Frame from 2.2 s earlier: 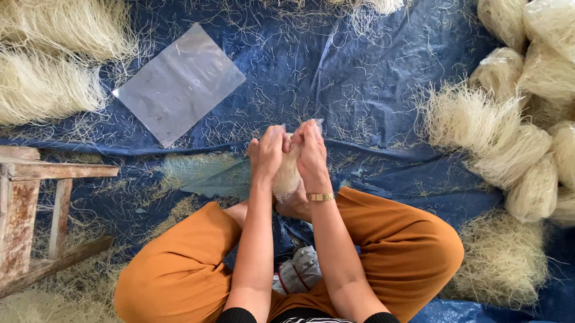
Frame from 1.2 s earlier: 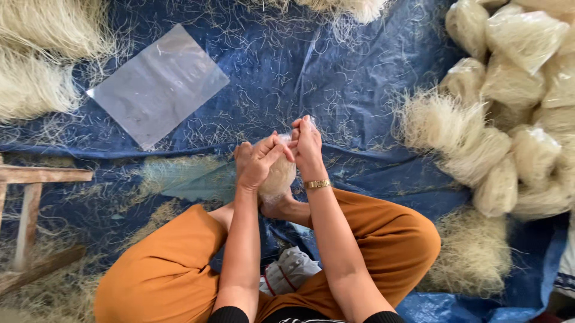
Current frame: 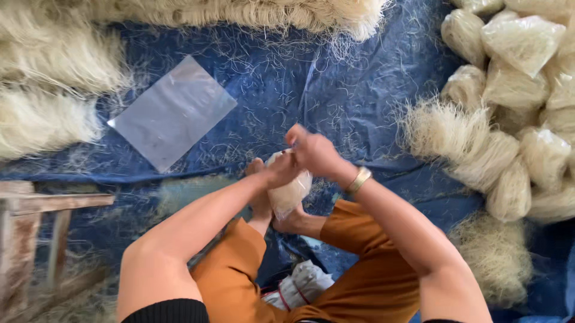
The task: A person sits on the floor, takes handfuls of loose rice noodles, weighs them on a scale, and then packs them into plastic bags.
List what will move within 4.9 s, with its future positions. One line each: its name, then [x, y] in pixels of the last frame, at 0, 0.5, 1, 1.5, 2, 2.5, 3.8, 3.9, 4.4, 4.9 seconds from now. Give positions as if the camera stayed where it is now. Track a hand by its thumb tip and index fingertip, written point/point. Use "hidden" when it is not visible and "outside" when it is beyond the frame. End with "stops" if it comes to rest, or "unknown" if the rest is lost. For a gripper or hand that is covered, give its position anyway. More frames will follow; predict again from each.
clear plastic bag filled with rice noodles: [289, 187] [288, 176] [286, 178] [281, 181] [281, 180] [282, 178] [289, 172] [288, 171] [285, 166] [287, 172]
left hand: [303, 164]/[304, 165] [307, 148]/[302, 166] [304, 159]/[304, 160] [298, 171]/[293, 157] [284, 168]/[285, 166] [287, 169]/[288, 170] [290, 156]/[293, 153] [291, 155]/[291, 155] [287, 154]/[288, 159] [286, 158]/[285, 165]
right hand: [297, 151]/[292, 144] [307, 163]/[303, 143] [300, 166]/[302, 175] [298, 160]/[297, 144] [289, 165]/[285, 154] [292, 162]/[289, 154] [298, 157]/[290, 158] [297, 158]/[291, 156] [301, 154]/[299, 149] [292, 151]/[286, 156]

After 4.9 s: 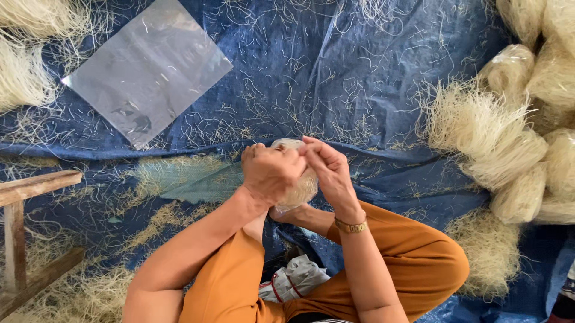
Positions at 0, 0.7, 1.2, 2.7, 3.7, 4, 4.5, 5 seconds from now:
clear plastic bag filled with rice noodles: [296, 179] [299, 177] [325, 291] [283, 150] [289, 151] [291, 158] [295, 148] [291, 140]
left hand: [297, 162]/[294, 169] [284, 179]/[273, 197] [306, 265]/[296, 292] [285, 138]/[286, 135] [292, 142]/[290, 145] [296, 153]/[293, 156] [291, 153]/[287, 158] [295, 149]/[287, 155]
right hand: [306, 154]/[297, 159] [334, 172]/[324, 176] [357, 285]/[360, 302] [304, 140]/[297, 138] [293, 141]/[295, 146] [298, 151]/[296, 150] [296, 157]/[294, 162] [293, 144]/[293, 148]

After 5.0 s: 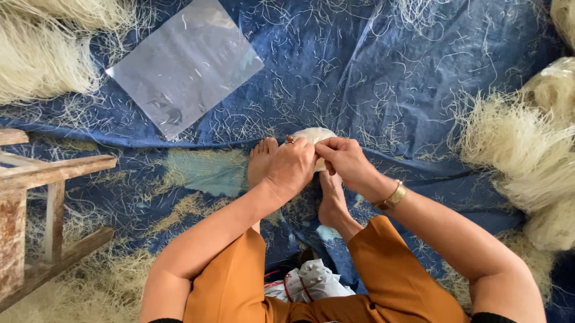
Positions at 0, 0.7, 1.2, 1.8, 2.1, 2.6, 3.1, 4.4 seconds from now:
clear plastic bag filled with rice noodles: [314, 146] [311, 145] [313, 155] [306, 154] [317, 142] [287, 145] [293, 165] hidden
left hand: [317, 155]/[308, 161] [305, 161]/[302, 163] [305, 163]/[295, 171] [299, 157]/[296, 158] [278, 143]/[285, 154] [242, 121]/[253, 116] [217, 172]/[217, 169] [200, 79]/[188, 66]
right hand: [316, 150]/[316, 154] [321, 160]/[324, 160] [331, 164]/[334, 166] [329, 147]/[326, 142] [340, 142]/[329, 131] [306, 193]/[305, 138] [338, 172]/[315, 134] [431, 172]/[422, 165]

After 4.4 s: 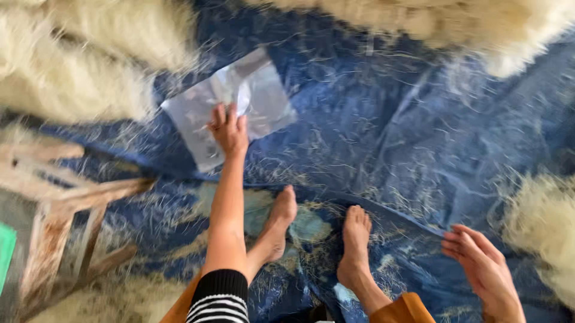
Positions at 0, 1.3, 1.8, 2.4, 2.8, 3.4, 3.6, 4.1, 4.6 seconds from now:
clear plastic bag: [230, 109] [324, 114] outside outside outside [361, 249] [340, 203] [350, 158] [358, 159]
left hand: [244, 117]/[236, 106] [294, 138]/[295, 126] [352, 287]/[321, 216] outside outside [288, 172]/[297, 156] [292, 131]/[297, 127] [302, 197]/[300, 171] [364, 204]/[359, 200]
right hand: [464, 242]/[454, 232] [380, 203]/[373, 185] [377, 298]/[351, 295] outside outside [426, 230]/[424, 227] [385, 199]/[381, 200] [376, 192]/[371, 195] [364, 183]/[365, 192]

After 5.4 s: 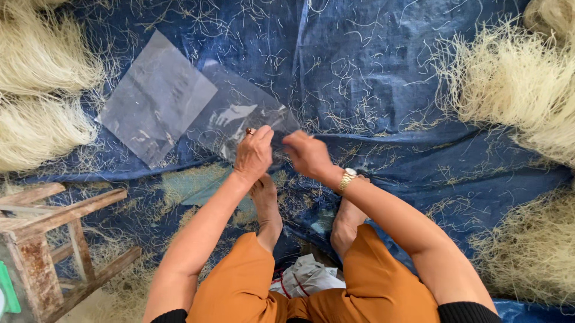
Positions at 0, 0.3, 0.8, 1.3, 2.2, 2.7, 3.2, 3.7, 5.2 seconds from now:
bundle of loose rice noodles: [510, 79] [510, 79] [510, 79] [510, 79] [516, 74] [446, 92] [417, 118] [304, 176] [280, 189]
left hand: [272, 142]/[275, 135] [267, 150]/[274, 135] [269, 169]/[279, 155] [476, 68]/[432, 49] [517, 89]/[447, 67] [448, 106]/[427, 84] [414, 166]/[363, 108] [320, 195]/[289, 173] [271, 166]/[268, 169]
right hand: [288, 151]/[287, 148] [295, 180]/[273, 176] [311, 170]/[300, 163] outside [569, 61]/[574, 62] [458, 95]/[462, 81] [429, 158]/[422, 109] [311, 208]/[316, 164] [287, 220]/[307, 180]

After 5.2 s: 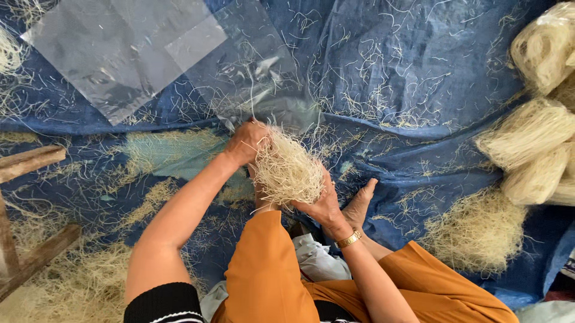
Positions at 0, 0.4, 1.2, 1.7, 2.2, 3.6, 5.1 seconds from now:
clear plastic bag: [247, 72] [251, 67] [234, 73] [238, 69] [244, 67] [245, 71] [238, 65]
bundle of loose rice noodles: [287, 169] [289, 168] [286, 167] [286, 163] [269, 164] [291, 153] [280, 127]
left hand: [269, 140]/[265, 144] [266, 127]/[266, 129] [279, 99]/[284, 98] [255, 105]/[285, 92] [267, 126]/[301, 126] [273, 143]/[270, 134] [224, 127]/[237, 127]
right hand: [292, 202]/[317, 162] [292, 203]/[318, 164] [291, 202]/[317, 162] [293, 194]/[319, 146] [275, 195]/[286, 142] [278, 160]/[292, 129] [287, 160]/[311, 105]

